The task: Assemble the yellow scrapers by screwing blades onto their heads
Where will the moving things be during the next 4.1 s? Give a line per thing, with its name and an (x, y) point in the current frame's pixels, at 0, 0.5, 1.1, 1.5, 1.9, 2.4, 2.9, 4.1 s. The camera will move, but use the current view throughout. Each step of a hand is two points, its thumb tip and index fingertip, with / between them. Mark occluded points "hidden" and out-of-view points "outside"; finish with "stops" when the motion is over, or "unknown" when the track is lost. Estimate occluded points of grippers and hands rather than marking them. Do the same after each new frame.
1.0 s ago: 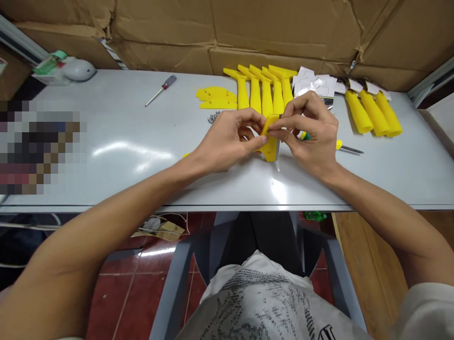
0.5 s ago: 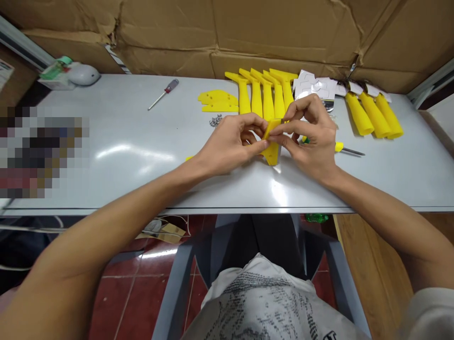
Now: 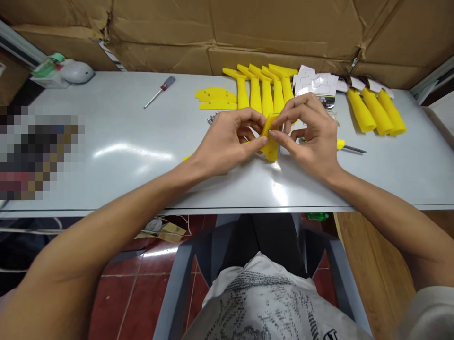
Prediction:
yellow scraper with metal blade: (270, 143) (272, 138) (264, 126) (252, 116) (268, 103) (272, 135) (273, 143) (275, 140)
green and yellow screwdriver: (340, 144) (340, 144) (340, 144) (340, 144) (340, 144) (336, 141) (360, 73) (326, 91)
left hand: (284, 141)/(267, 134) (283, 139)/(268, 132) (284, 122)/(252, 122) (258, 121)/(245, 114) (265, 116)/(245, 109) (259, 141)/(254, 145) (267, 149)/(255, 151) (265, 148)/(261, 150)
right hand: (265, 127)/(268, 126) (262, 130)/(271, 109) (284, 122)/(281, 124) (288, 133)/(281, 140) (277, 135)/(272, 144) (308, 142)/(305, 133) (343, 70)/(363, 11) (322, 88)/(350, 20)

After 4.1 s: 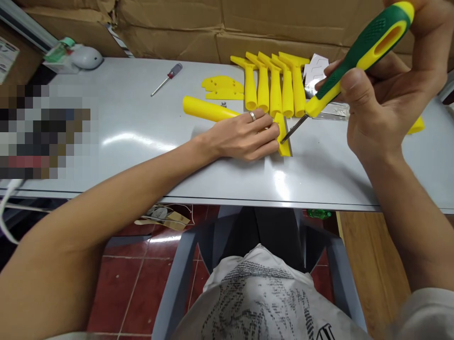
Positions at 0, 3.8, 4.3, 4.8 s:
green and yellow screwdriver: (343, 76) (325, 75) (327, 79) hidden
right hand: (337, 76)/outside (328, 22)/(302, 31) (364, 36)/outside unknown

